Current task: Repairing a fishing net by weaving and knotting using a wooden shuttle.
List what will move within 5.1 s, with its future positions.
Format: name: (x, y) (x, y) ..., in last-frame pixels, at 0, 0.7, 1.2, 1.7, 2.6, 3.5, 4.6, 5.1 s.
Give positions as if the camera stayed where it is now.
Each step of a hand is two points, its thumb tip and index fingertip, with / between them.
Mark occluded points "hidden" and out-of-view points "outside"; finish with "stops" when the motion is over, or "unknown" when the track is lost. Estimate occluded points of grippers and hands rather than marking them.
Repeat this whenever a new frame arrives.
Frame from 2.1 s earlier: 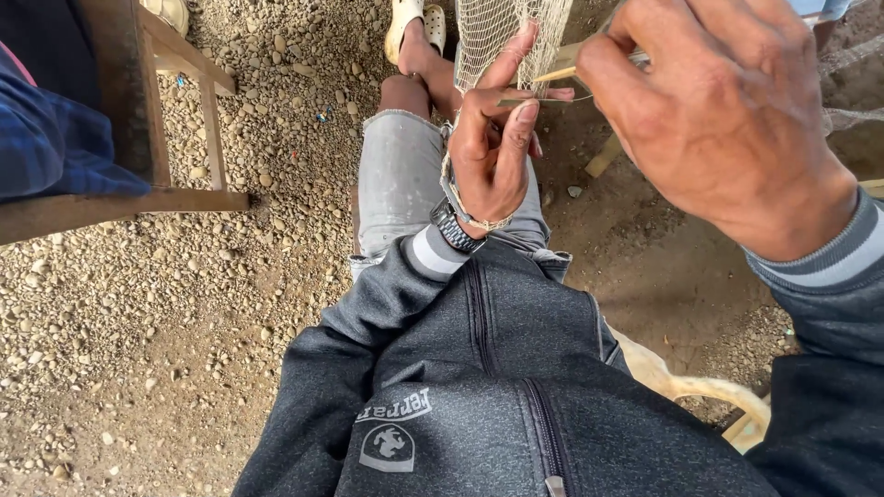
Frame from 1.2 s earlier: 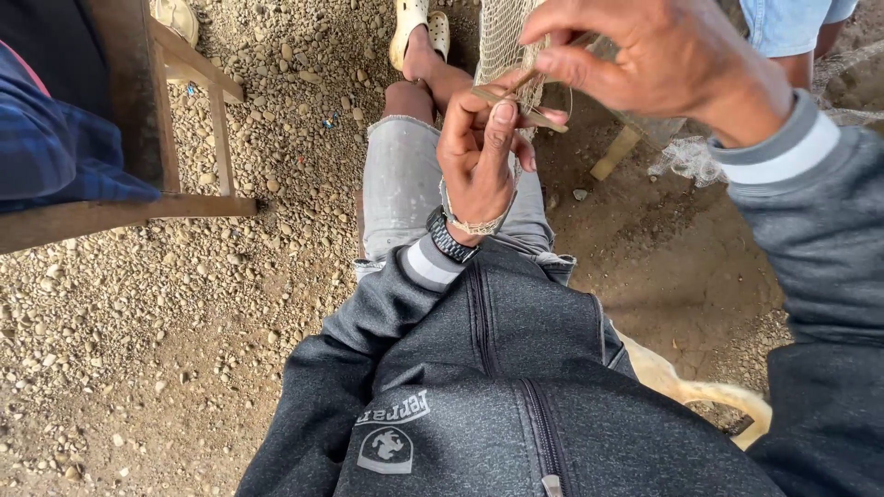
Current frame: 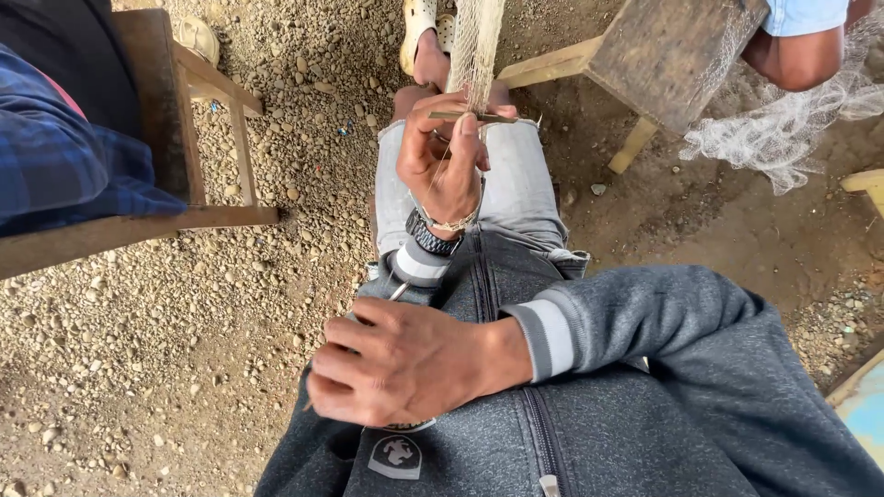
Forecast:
wooden netting shuttle: (380, 318) (446, 172) (499, 56) (505, 58) (507, 109) (496, 213) (522, 63) (504, 77)
flat wooden mesh gauge stick: (472, 117) (461, 114) (462, 120) (465, 121) (445, 104) (463, 116) (457, 135) (461, 139)
cream fishing net: (477, 50) (463, 53) (465, 55) (469, 59) (468, 43) (470, 63) (460, 77) (464, 78)
left hand: (462, 118)/(464, 120) (446, 106)/(445, 121) (451, 112)/(455, 119) (456, 114)/(459, 122) (471, 109)/(458, 89) (459, 113)/(461, 110) (437, 126)/(440, 145) (441, 132)/(444, 144)

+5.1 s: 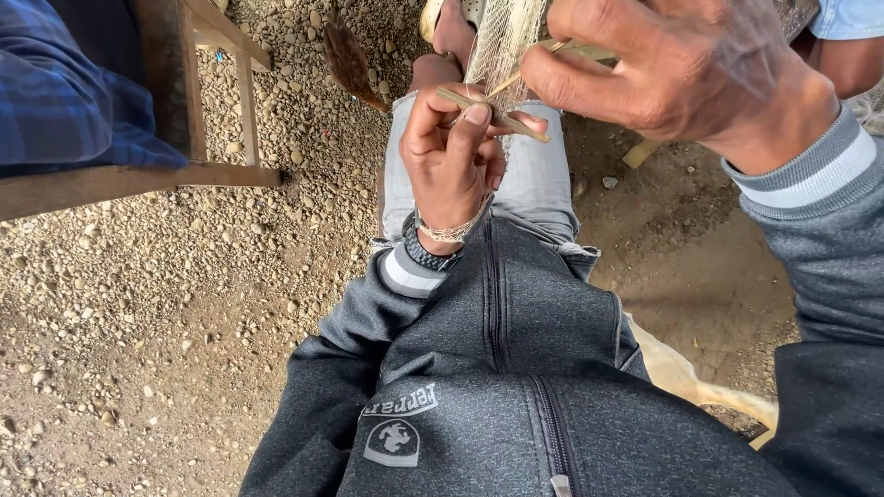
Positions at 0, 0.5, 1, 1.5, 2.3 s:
wooden netting shuttle: (552, 50) (559, 51) (557, 52) (510, 104) (364, 366)
flat wooden mesh gauge stick: (493, 116) (496, 119) (496, 115) (480, 113) (483, 131)
left hand: (473, 106)/(473, 119) (481, 109)/(481, 122) (479, 109)/(479, 116) (481, 112)/(483, 99) (483, 134)/(484, 124)
right hand: (566, 31)/(555, 60) (577, 30)/(562, 61) (551, 39)/(546, 62) (474, 96)/(471, 80) (374, 358)/(331, 375)

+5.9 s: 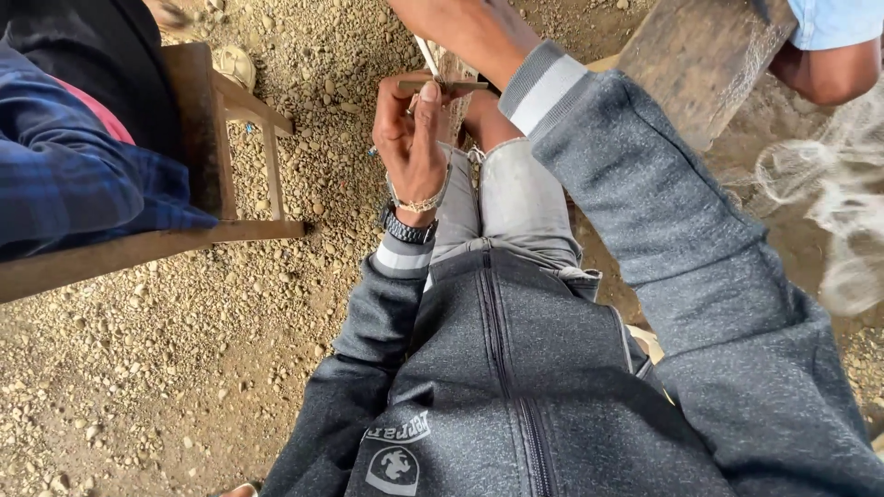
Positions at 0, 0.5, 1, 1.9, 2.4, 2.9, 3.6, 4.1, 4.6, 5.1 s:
wooden netting shuttle: hidden hidden (448, 51) (506, 84) (516, 102) (516, 136) (500, 168) (496, 162) (492, 156) (532, 110)
flat wooden mesh gauge stick: (443, 86) (434, 97) (449, 103) (445, 108) (449, 102) (456, 110) (458, 123) (465, 140) (466, 160) (462, 116)
cream fishing net: (450, 66) (441, 70) (456, 65) (455, 67) (448, 68) (458, 63) (458, 67) (469, 82) (478, 93) (464, 70)
left hand: (428, 91)/(430, 91) (433, 102)/(434, 88) (434, 114)/(439, 96) (436, 116)/(442, 105) (440, 110)/(443, 100) (445, 119)/(453, 102) (450, 132)/(454, 118) (456, 149)/(461, 137) (468, 164)/(474, 157) (456, 124)/(461, 115)

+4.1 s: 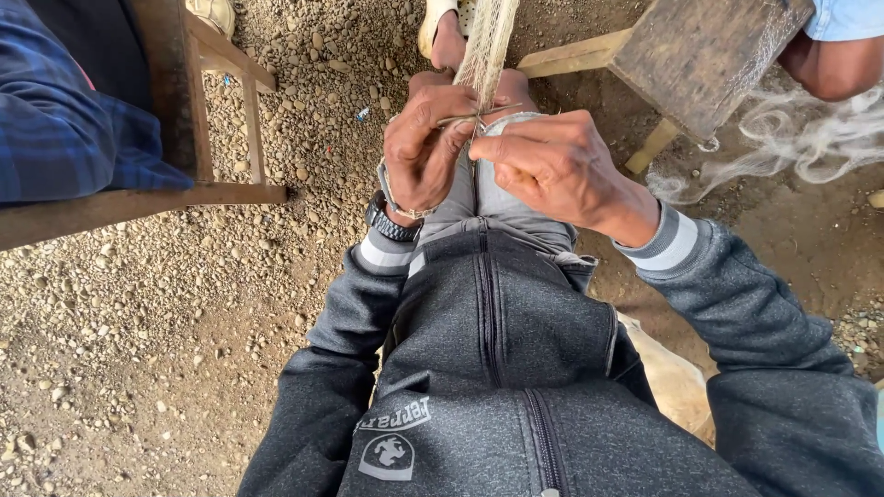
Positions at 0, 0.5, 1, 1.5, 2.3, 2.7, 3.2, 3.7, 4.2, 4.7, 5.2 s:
wooden netting shuttle: (510, 140) (506, 134) (558, 86) (577, 92) (510, 41) (529, 64) (554, 94) (580, 125) (530, 246) (599, 158) (606, 31)
flat wooden mesh gauge stick: (478, 113) (475, 136) (478, 86) (471, 83) (476, 71) (476, 79) (465, 78) (469, 91) (484, 114) (487, 109) (489, 101)
cream fishing net: (488, 48) (495, 62) (485, 33) (478, 38) (466, 36) (466, 37) (470, 37) (476, 44) (490, 54) stops
left hand: (467, 123)/(474, 110) (477, 140)/(484, 133) (470, 95)/(477, 85) (466, 92)/(473, 83) (462, 80)/(469, 72) (463, 84)/(469, 72) (455, 78)/(456, 75) (465, 88)/(465, 85) (471, 120)/(474, 113) (476, 117)/(478, 107) (475, 107)/(480, 100)
right hand: (508, 144)/(477, 157) (496, 157)/(462, 169) (514, 70)/(494, 67) (520, 76)/(497, 53) outside/(534, 25) unknown

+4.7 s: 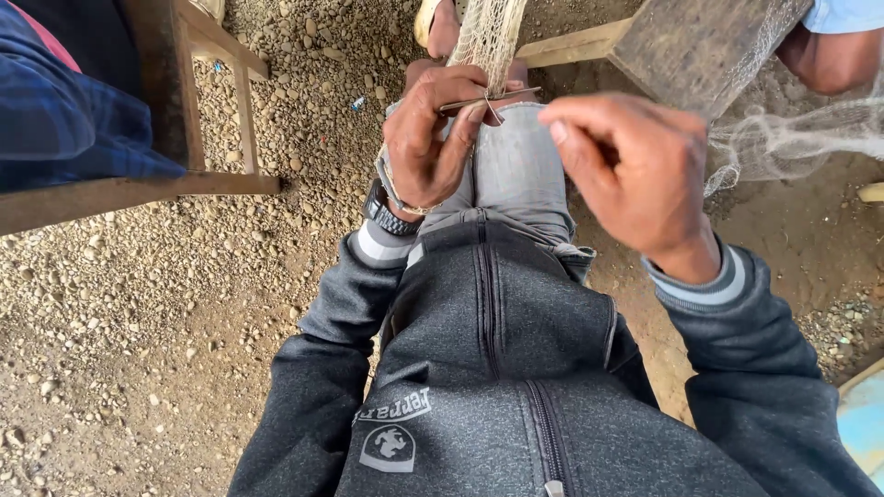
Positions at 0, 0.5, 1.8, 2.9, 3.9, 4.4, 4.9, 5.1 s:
wooden netting shuttle: (602, 149) (612, 18) (553, 192) (502, 143) (594, 138) (567, 159) (566, 126) (568, 110)
flat wooden mesh gauge stick: (489, 98) (491, 90) (502, 82) (460, 4) (521, 43) (502, 44) (470, 26) (475, 21)
cream fishing net: (489, 39) (489, 38) (515, 28) (524, 1) outside (531, 4) outside outside
left hand: (478, 107)/(479, 96) (477, 96)/(482, 89) (484, 85)/(487, 80) (476, 4)/outside (518, 44)/(512, 13) (505, 42)/(499, 25) (479, 26)/(471, 7) (478, 20)/outside
right hand: (552, 126)/(543, 124) outside/(612, 41) (503, 179)/(483, 160) (458, 127)/(441, 103) (545, 134)/(523, 119) (522, 148)/(500, 132) (525, 121)/(502, 110) (530, 99)/(516, 80)

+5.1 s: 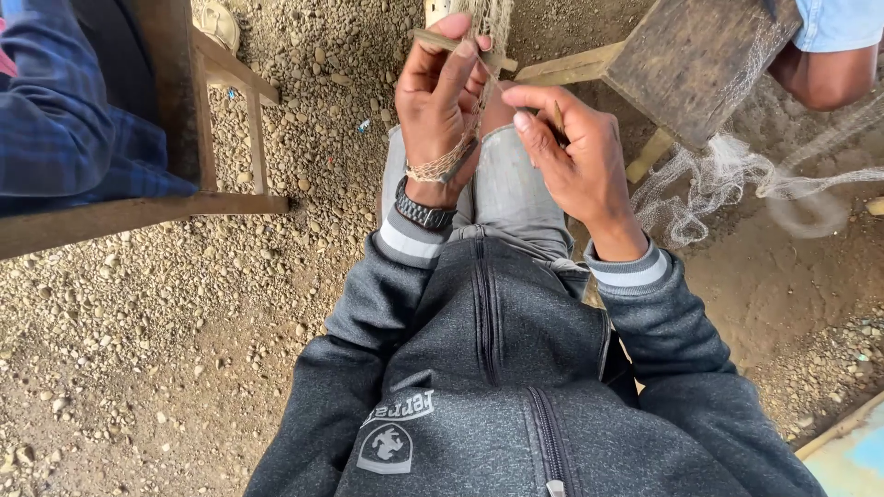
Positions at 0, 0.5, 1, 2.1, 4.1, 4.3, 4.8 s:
wooden netting shuttle: (554, 130) (552, 175) (537, 93) (559, 207) hidden (548, 126) (560, 192)
flat wooden mesh gauge stick: (466, 50) (455, 87) (443, 109) (464, 145) (482, 57) (497, 78) (540, 102)
cream fishing net: (483, 21) (490, 44) (459, 63) (484, 79) (487, 26) (494, 32) (550, 40)
left hand: (468, 49)/(466, 24) (458, 87)/(460, 79) (433, 112)/(434, 79) (454, 151)/(464, 143) (483, 55)/(488, 59) (478, 71)/(491, 73) (525, 90)/(536, 102)
right hand: (518, 120)/(505, 103) (509, 170)/(492, 160) (490, 57)/(468, 73) (504, 220)/(480, 217) (546, 76)/(580, 107) (539, 120)/(559, 139) (545, 182)/(542, 176)

